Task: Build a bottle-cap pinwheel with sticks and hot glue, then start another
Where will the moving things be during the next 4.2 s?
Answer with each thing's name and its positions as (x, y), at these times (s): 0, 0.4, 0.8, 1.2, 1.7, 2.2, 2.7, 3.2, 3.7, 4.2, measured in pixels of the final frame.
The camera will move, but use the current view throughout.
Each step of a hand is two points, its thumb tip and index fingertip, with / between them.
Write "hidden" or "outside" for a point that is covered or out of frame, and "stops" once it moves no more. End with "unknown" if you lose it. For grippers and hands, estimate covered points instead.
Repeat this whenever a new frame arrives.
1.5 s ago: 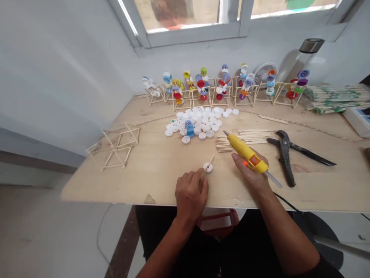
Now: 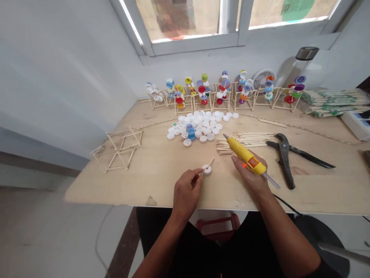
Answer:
yellow hot glue gun: (246, 156) (246, 156) (240, 157) (226, 162) (216, 166) (214, 165) (212, 166) (212, 165) (213, 165) (222, 166)
right hand: (233, 158)/(238, 161) (233, 158)/(238, 161) (229, 160)/(237, 166) (220, 170)/(220, 167) (213, 173)/(219, 174) (213, 174)/(216, 172) (214, 172)/(215, 172) (215, 172)/(215, 172) (213, 174)/(215, 173) (218, 174)/(221, 174)

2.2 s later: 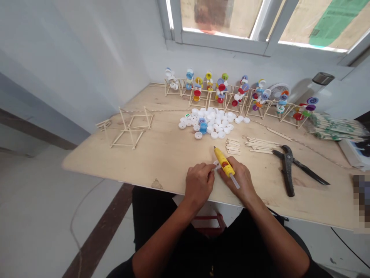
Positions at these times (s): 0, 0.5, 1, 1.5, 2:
yellow hot glue gun: (224, 162) (222, 162) (222, 161) (223, 162) (232, 164)

